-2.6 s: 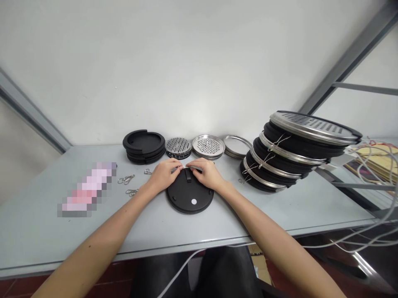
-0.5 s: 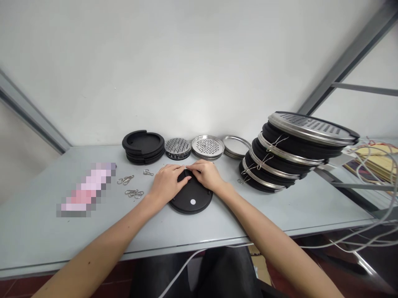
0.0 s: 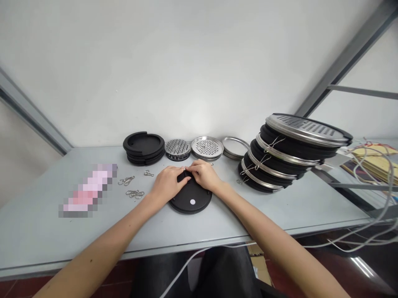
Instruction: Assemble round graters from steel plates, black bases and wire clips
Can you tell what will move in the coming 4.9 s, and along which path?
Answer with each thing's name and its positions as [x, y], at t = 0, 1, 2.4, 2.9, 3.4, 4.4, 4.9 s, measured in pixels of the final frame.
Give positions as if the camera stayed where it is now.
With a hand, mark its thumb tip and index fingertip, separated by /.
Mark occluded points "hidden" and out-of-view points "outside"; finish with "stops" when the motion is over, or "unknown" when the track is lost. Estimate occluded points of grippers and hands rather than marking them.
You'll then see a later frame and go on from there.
small wire clip: [186, 168] [186, 168] [193, 168] [193, 168] [194, 169] [195, 167] [198, 166]
left hand: [187, 177]/[186, 170] [188, 177]/[188, 172] [192, 175]/[194, 169] [192, 175]/[192, 167] [193, 179]/[193, 169] [195, 188]/[194, 168] [195, 209]/[199, 174]
right hand: [190, 169]/[183, 171] [192, 170]/[183, 171] [200, 168]/[190, 168] [202, 168]/[194, 168] [199, 169]/[195, 171] [200, 167]/[198, 169] [200, 166]/[197, 166]

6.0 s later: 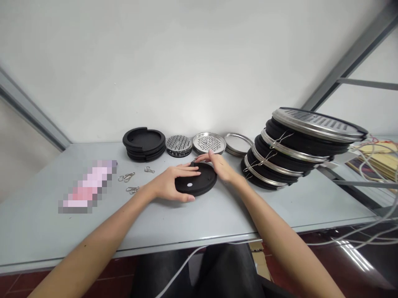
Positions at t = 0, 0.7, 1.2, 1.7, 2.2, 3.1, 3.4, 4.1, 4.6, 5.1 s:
black round base with perforated steel face: [195, 179] [191, 162] [201, 171] [197, 180] [191, 183] [190, 179] [188, 178] [185, 177] [183, 173] [192, 181]
small wire clip: hidden hidden hidden hidden hidden [213, 179] [212, 181] [209, 181] [204, 183] [203, 201]
left hand: [192, 199]/[202, 173] [178, 154]/[181, 154] [192, 179]/[190, 151] [188, 168]/[186, 158] [185, 164]/[184, 160] [193, 205]/[197, 169] [184, 200]/[189, 164] [194, 193]/[186, 161] [192, 187]/[184, 160] [194, 202]/[197, 165]
right hand: [209, 150]/[196, 163] [201, 164]/[201, 161] [206, 155]/[205, 158] [202, 157]/[202, 164] [200, 165]/[198, 164] [199, 161]/[197, 162] [200, 162]/[200, 163] [200, 165]/[200, 159] [198, 167]/[199, 162] [201, 163]/[198, 156]

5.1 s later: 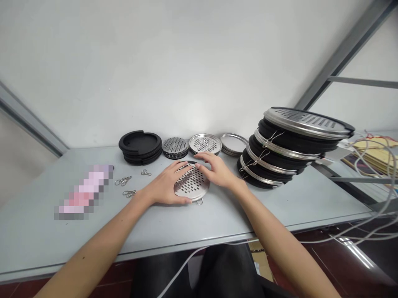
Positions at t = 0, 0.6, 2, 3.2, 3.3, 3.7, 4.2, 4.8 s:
black round base with perforated steel face: [189, 182] [200, 182] [221, 176] stops
small wire clip: [200, 202] [207, 208] hidden [227, 201] stops
left hand: [190, 204]/[193, 167] [192, 201]/[193, 168] [183, 179]/[186, 172] [183, 179]/[184, 172] [183, 180]/[184, 172] [184, 182]/[186, 173] stops
right hand: [197, 165]/[194, 157] [199, 168]/[196, 164] [195, 190]/[191, 175] [213, 145]/[223, 137] [213, 146]/[223, 140] [212, 149]/[220, 151] stops

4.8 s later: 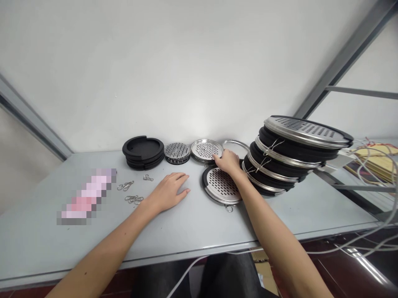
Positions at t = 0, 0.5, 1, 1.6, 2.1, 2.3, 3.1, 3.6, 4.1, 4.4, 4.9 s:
plain round steel plate: [236, 148] [236, 149] [237, 144] [204, 141] [176, 174] [176, 180] [180, 187] stops
left hand: [188, 189]/[190, 178] [189, 190]/[191, 178] [190, 191]/[192, 179] [180, 172]/[176, 151] [160, 174]/[165, 171] [163, 184]/[168, 183] [173, 206]/[177, 190] [172, 196]/[173, 187] [171, 190]/[173, 186] [171, 191]/[173, 186] [171, 188]/[173, 180]
right hand: [214, 155]/[223, 154] [214, 155]/[222, 155] [223, 149]/[225, 145] [213, 147]/[205, 139] [184, 178]/[180, 175] [182, 174]/[178, 174] [189, 177]/[186, 174] [190, 171]/[186, 166] [189, 164]/[187, 166] [189, 169]/[186, 166] [192, 165]/[189, 158]

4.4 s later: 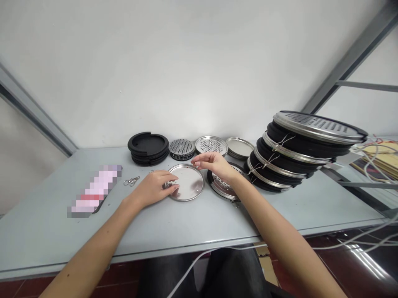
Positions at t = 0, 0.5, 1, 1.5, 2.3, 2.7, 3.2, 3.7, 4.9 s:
small slotted steel disc: [182, 147] [182, 147] [182, 147] [182, 147] [182, 147] [182, 146] [181, 144] [185, 144] [184, 168]
left hand: [177, 186]/[178, 181] [177, 183]/[178, 175] [177, 184]/[178, 177] [176, 182]/[177, 176] [177, 181]/[178, 176] [177, 181]/[178, 176] [177, 181]/[178, 175] [175, 179]/[177, 172] [170, 172]/[171, 173]
right hand: [195, 164]/[192, 162] [198, 160]/[194, 154] [181, 169]/[183, 159] [180, 170]/[184, 156] [180, 169]/[184, 154] [183, 166]/[185, 153] [192, 159]/[185, 146] [196, 153]/[186, 143] [197, 163]/[196, 165]

